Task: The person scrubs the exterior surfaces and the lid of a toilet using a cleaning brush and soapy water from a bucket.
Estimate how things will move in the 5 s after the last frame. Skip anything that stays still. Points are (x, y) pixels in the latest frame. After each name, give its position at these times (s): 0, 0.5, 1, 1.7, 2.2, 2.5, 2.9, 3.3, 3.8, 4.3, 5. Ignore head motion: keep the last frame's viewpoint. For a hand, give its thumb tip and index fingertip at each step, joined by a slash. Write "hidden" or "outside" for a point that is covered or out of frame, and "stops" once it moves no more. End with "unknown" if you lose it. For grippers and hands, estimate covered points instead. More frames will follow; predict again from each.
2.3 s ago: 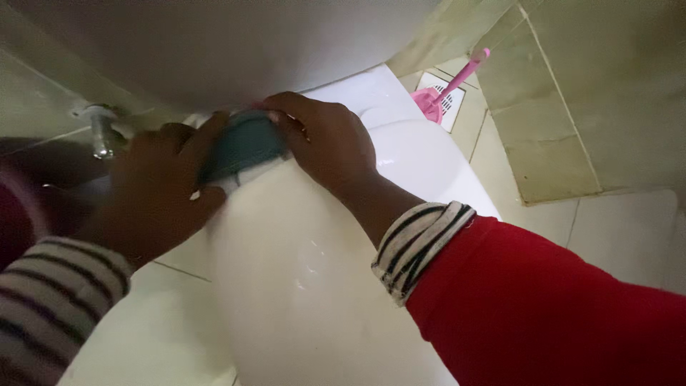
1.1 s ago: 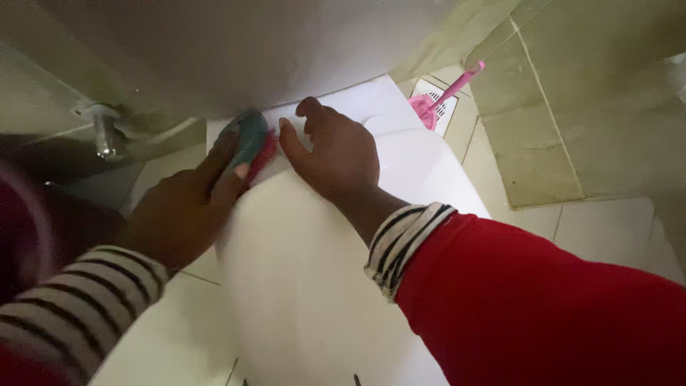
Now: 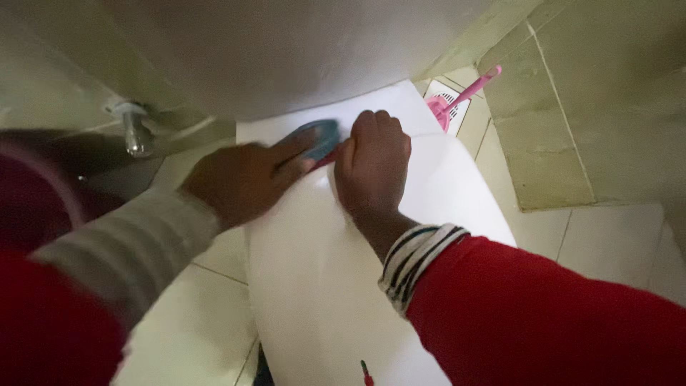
teal scrub brush with red bristles: (300, 149) (299, 157) (271, 154) (274, 151) (298, 148) (301, 150) (311, 130) (288, 135) (268, 153) (273, 157) (309, 134)
left hand: (303, 164)/(305, 135) (308, 169)/(294, 151) (279, 174)/(282, 136) (280, 172)/(276, 136) (310, 166)/(312, 133) (306, 168)/(311, 134) (310, 159)/(312, 127) (287, 169)/(284, 125) (273, 178)/(262, 145) (279, 175)/(272, 140) (308, 157)/(308, 129)

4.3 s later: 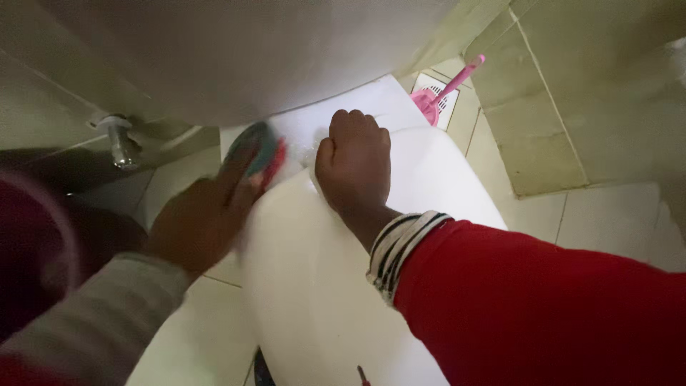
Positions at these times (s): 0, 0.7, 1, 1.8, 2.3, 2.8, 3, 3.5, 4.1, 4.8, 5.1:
teal scrub brush with red bristles: (250, 162) (286, 136) (235, 156) (293, 137) (281, 138) (272, 143) (244, 167) (265, 159) (237, 170) (268, 150) (292, 139)
left hand: (256, 181)/(249, 144) (286, 161)/(285, 131) (240, 179)/(251, 145) (293, 168)/(305, 130) (277, 171)/(280, 131) (269, 170)/(278, 137) (251, 196)/(258, 159) (264, 190)/(280, 155) (245, 199)/(251, 162) (273, 172)/(259, 154) (292, 173)/(290, 152)

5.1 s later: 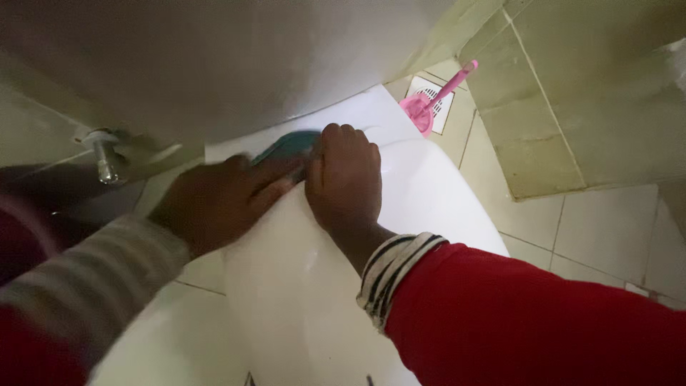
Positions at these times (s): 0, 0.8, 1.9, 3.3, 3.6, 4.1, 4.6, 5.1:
teal scrub brush with red bristles: (281, 158) (262, 149) (284, 140) (252, 170) (264, 160) (275, 152) (264, 161) (264, 151)
left hand: (280, 192)/(279, 170) (268, 179)/(278, 151) (283, 169)/(287, 138) (259, 197)/(263, 168) (261, 187)/(276, 149) (276, 184)/(284, 148) (272, 192)/(263, 170) (268, 180)/(265, 143)
right hand: (319, 159)/(323, 153) (327, 155)/(330, 153) (329, 153)/(334, 150) (326, 160)/(331, 155) (327, 160)/(332, 155) (329, 157)/(333, 151) stops

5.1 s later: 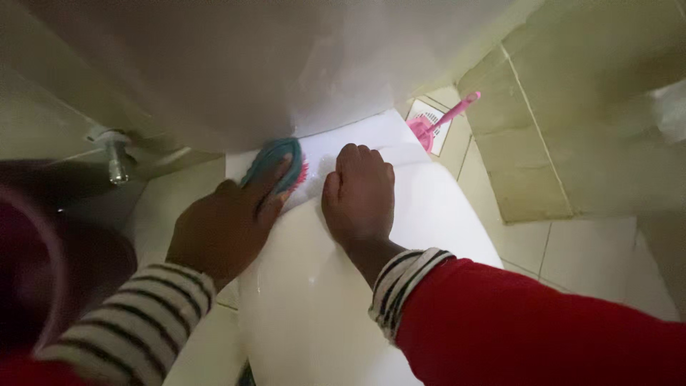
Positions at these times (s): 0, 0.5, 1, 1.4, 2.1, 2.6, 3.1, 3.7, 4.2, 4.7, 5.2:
teal scrub brush with red bristles: (272, 173) (277, 172) (274, 176) (258, 198) (312, 154) (294, 162) (279, 166) (281, 160) (268, 161) (240, 171) (257, 165)
left hand: (276, 202)/(273, 164) (281, 202)/(280, 173) (279, 205)/(277, 175) (267, 225)/(272, 184) (316, 186)/(329, 162) (295, 195)/(309, 155) (278, 205)/(291, 164) (279, 194)/(284, 155) (270, 200)/(275, 156) (249, 213)/(247, 163) (251, 202)/(253, 164)

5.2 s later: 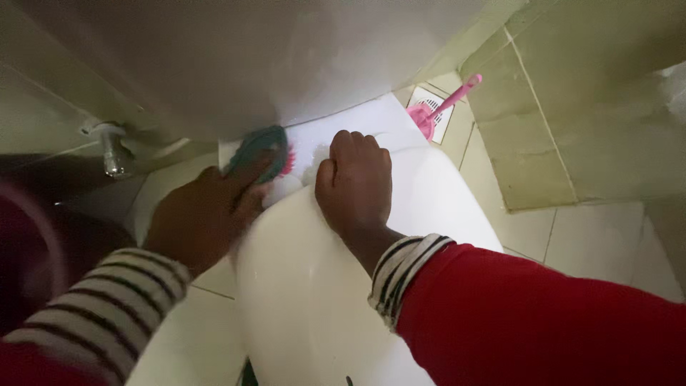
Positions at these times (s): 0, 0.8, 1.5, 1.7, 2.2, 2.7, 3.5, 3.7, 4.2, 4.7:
teal scrub brush with red bristles: (255, 160) (232, 203) (278, 174) (307, 150) (271, 158) (276, 157) (300, 140) (335, 131) (333, 132) (335, 126)
left hand: (249, 197)/(251, 159) (212, 256)/(239, 216) (281, 203)/(291, 168) (311, 177)/(297, 168) (286, 175)/(223, 127) (299, 187)/(223, 140) (292, 189)/(226, 142) (291, 184)/(229, 139) (282, 189)/(233, 144) (278, 186)/(232, 138)
right hand: (333, 166)/(336, 165) (333, 167)/(336, 167) (330, 168)/(341, 146) (325, 163)/(337, 125) (266, 186)/(285, 133) (300, 139)/(301, 133) (316, 165)/(303, 112) (365, 153)/(331, 127) (358, 154)/(327, 128) (359, 147)/(332, 123)

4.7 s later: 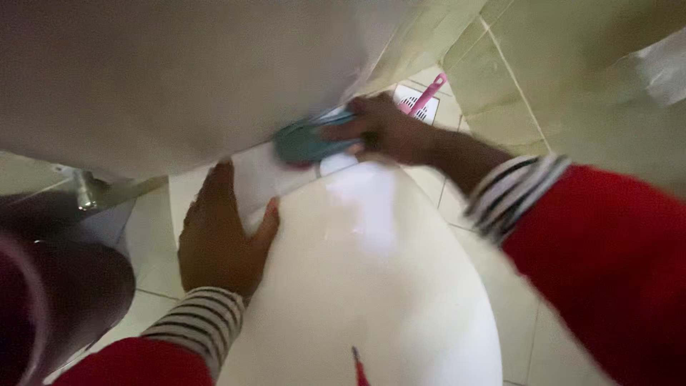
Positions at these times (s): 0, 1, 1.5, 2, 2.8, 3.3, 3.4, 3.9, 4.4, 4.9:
teal scrub brush with red bristles: (323, 136) (279, 169) (282, 177) (282, 178) (311, 133) (315, 134) (274, 156) (299, 148) (330, 130) (348, 128)
left hand: (273, 204)/(221, 163) (243, 208)/(228, 173) (251, 201)/(231, 169) (253, 200)/(222, 169) (239, 200)/(218, 160) (235, 206)/(218, 164) (237, 207)/(219, 165) (245, 214)/(228, 168) (249, 212)/(241, 165) (247, 209)/(238, 162)
right hand: (349, 154)/(320, 134) (307, 176)/(274, 163) (308, 182)/(276, 171) (312, 183)/(277, 167) (329, 159)/(298, 137) (330, 161)/(318, 125) (298, 178)/(286, 139) (311, 171)/(287, 151) (348, 154)/(322, 126) (362, 149)/(336, 122)

